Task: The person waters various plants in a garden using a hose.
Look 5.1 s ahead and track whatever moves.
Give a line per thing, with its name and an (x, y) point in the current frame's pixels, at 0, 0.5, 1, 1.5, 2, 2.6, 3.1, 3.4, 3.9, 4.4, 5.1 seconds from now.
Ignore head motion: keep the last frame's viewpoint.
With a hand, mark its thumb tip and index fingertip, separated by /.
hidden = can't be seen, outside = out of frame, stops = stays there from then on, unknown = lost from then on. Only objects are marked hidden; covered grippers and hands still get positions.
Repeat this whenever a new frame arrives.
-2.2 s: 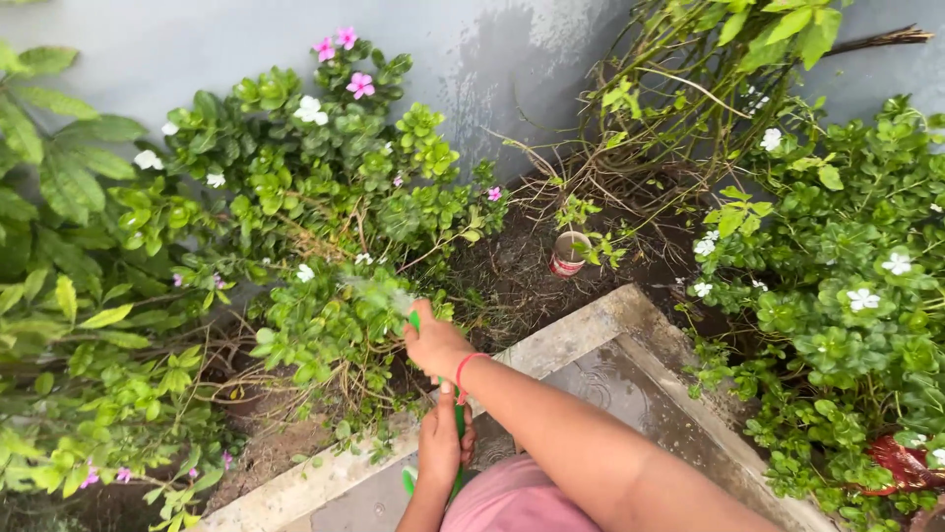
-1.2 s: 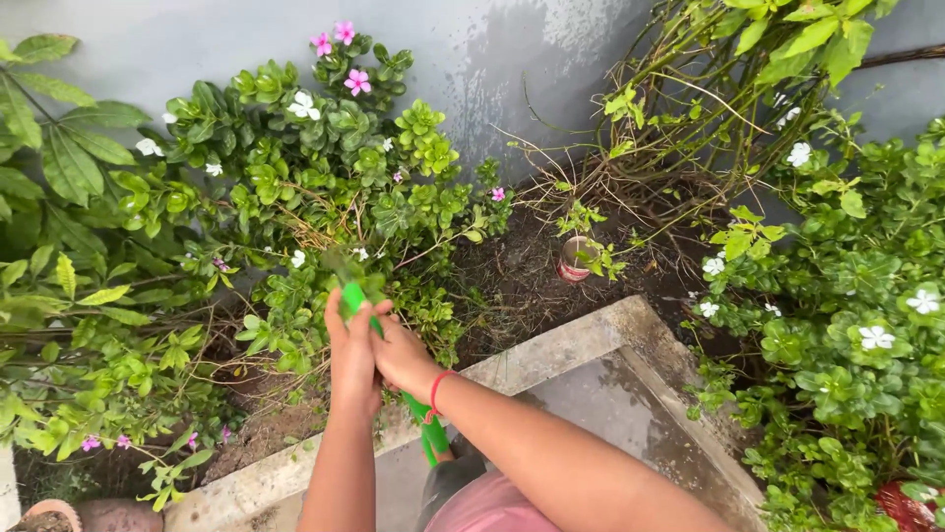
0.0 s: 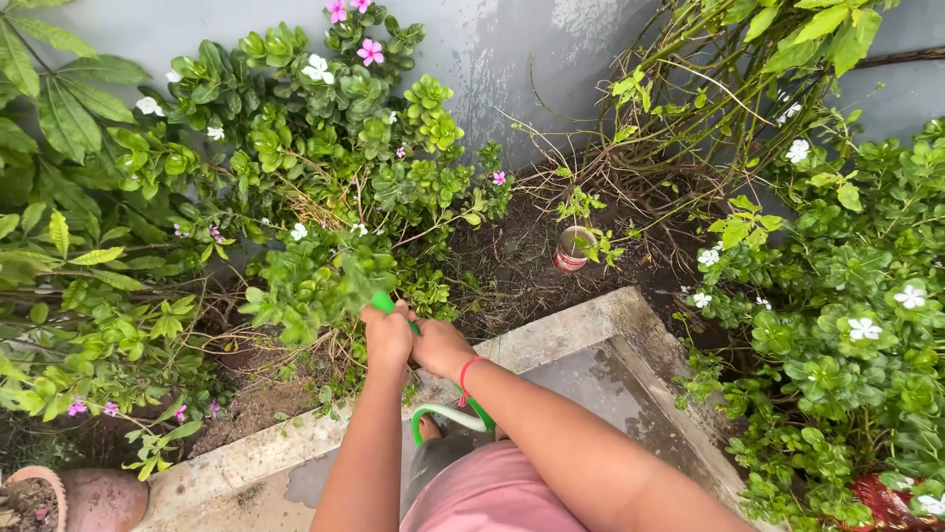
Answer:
green garden hose: (412, 327) (404, 313) (353, 351) (301, 352) (317, 356) (347, 362) (378, 357) (381, 358) (386, 360) (383, 363) (383, 372)
left hand: (401, 304)/(388, 307) (379, 276)/(389, 290) (316, 320)/(337, 332) (271, 320)/(292, 331) (290, 322)/(310, 333) (313, 330)/(336, 336) (337, 329)/(362, 333) (339, 332)/(366, 335) (343, 334)/(371, 337) (339, 338)/(367, 339) (339, 346)/(366, 348)
right hand: (406, 331)/(414, 331) (393, 314)/(416, 351) (350, 361)/(378, 373) (289, 365)/(329, 380) (305, 370)/(340, 384) (334, 375)/(370, 394) (369, 369)/(403, 381) (374, 370)/(411, 384) (383, 373)/(414, 388) (379, 375)/(412, 394) (378, 384)/(413, 403)

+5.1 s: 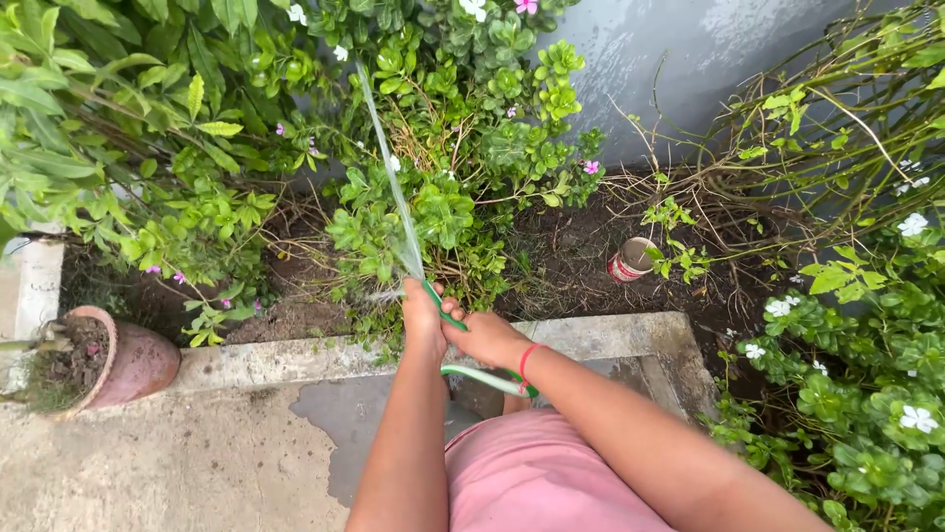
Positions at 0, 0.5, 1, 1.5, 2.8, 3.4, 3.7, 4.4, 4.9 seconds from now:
green garden hose: (447, 316) (451, 317) (454, 317) (439, 309) (414, 382) (440, 373) (459, 362) (466, 380) (462, 371)
left hand: (413, 278)/(437, 289) (419, 281)/(441, 291) (425, 278)/(447, 291) (421, 271)/(440, 287) (459, 321)/(449, 345) (476, 319)/(470, 350) (484, 318)/(486, 345) (479, 359)/(471, 398) (470, 377)/(465, 337)
right hand: (442, 326)/(465, 355) (445, 327)/(466, 358) (449, 326)/(468, 359) (431, 319)/(445, 356) (420, 346)/(420, 391) (442, 353)/(449, 397) (459, 350)/(456, 389) (496, 327)/(539, 339) (475, 342)/(521, 324)

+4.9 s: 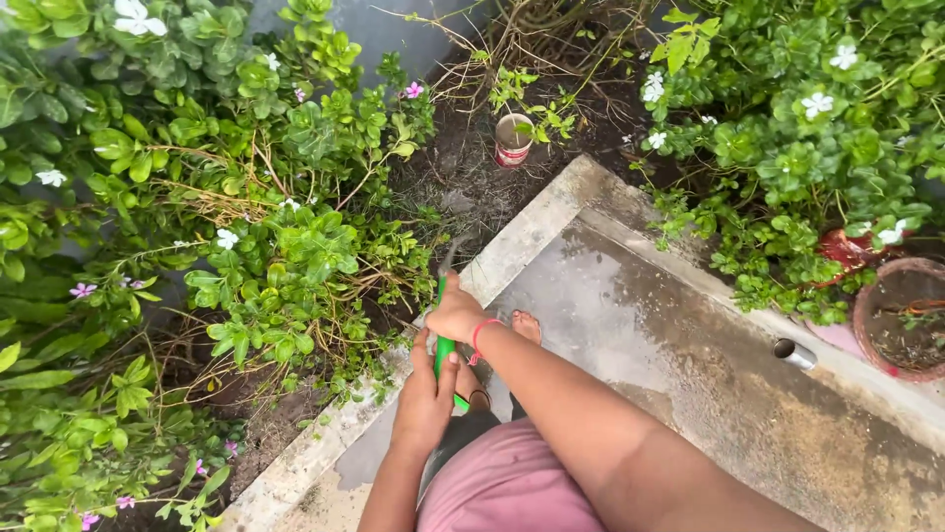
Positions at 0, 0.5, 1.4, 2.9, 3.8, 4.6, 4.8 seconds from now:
green garden hose: (444, 352) (428, 366) (401, 386) (419, 349) (462, 256) (525, 178) (530, 189)
left hand: (451, 355)/(421, 328) (445, 372)/(397, 329) (412, 384)/(370, 359) (427, 363)/(394, 329) (470, 268)/(460, 263) (530, 198)/(517, 192) (535, 206)/(531, 213)
right hand: (435, 319)/(458, 272) (415, 334)/(433, 289) (391, 358)/(408, 321) (415, 311)/(446, 276) (464, 205)/(500, 170) (540, 76)/(523, 114) (546, 86)/(533, 129)

